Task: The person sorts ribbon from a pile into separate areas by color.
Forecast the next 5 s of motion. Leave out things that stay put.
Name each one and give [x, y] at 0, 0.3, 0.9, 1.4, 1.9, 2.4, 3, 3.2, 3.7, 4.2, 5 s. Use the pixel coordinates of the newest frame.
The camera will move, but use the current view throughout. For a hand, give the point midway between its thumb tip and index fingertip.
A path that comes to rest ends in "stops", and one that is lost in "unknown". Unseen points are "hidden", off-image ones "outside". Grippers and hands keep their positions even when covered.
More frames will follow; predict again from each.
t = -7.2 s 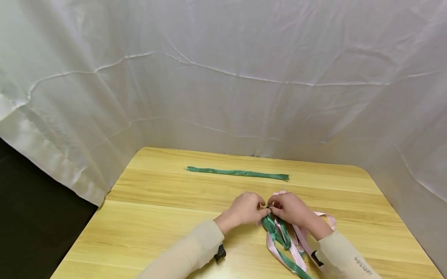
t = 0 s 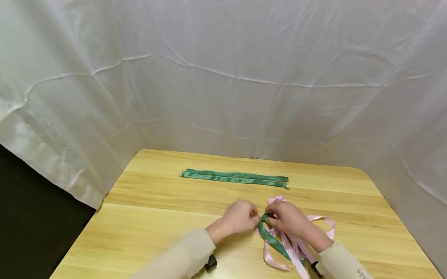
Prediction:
green satin ribbon: hidden [266, 237] [264, 236] [258, 210] [249, 203] [240, 196] [235, 191] [233, 190] [231, 186] stops

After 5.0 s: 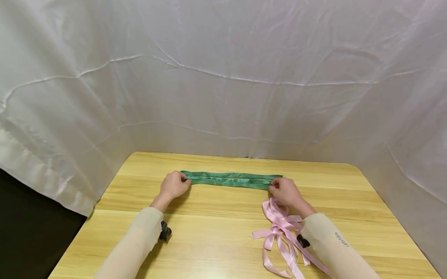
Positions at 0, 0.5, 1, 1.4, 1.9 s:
left hand: [188, 184] [187, 182] [186, 182] [185, 178] [201, 187]

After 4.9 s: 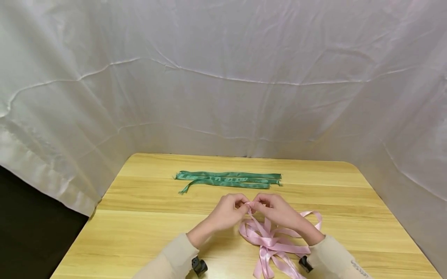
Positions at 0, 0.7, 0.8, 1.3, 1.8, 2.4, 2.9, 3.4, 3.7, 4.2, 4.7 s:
pink satin ribbon: [250, 205] [248, 200] [248, 200] [244, 201] [244, 202] [238, 200] [234, 196] [233, 194] [232, 193] [231, 193] [230, 202]
left hand: [252, 207] [244, 204] [244, 204] [243, 204] [243, 203] [221, 198] [204, 196] [188, 196] [181, 194] [169, 194] [165, 200]
right hand: [253, 206] [253, 203] [254, 202] [250, 200] [247, 200] [255, 204] [264, 199] [273, 197] [279, 195] [287, 195] [290, 205]

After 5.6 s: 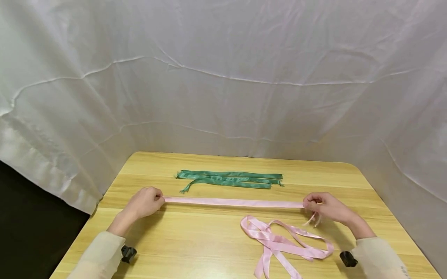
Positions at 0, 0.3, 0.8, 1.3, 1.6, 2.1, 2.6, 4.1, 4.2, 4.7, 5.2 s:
pink satin ribbon: hidden hidden hidden hidden hidden hidden hidden [254, 235] [255, 234] [255, 228] [251, 221]
left hand: [165, 201] [165, 202] [164, 204] [163, 203] [163, 203] [170, 195] [206, 202] [254, 237] [256, 236] [251, 230] [240, 224]
right hand: [304, 205] [303, 205] [302, 211] [303, 212] [302, 212] [297, 200] [273, 211] [254, 237] [255, 236] [261, 232] [265, 225]

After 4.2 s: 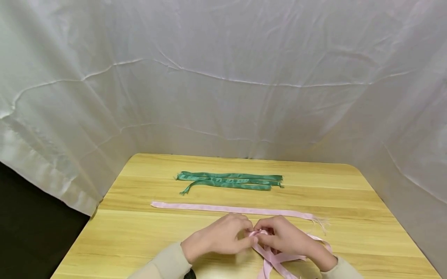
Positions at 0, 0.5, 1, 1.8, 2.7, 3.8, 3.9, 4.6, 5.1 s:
pink satin ribbon: [255, 236] [254, 229] [250, 223] [245, 215] [233, 213] [230, 214] stops
left hand: [255, 238] [251, 231] [240, 226] [219, 217] [186, 211] [169, 213] stops
right hand: [254, 238] [261, 233] [265, 226] [275, 217] [281, 217] [289, 217] stops

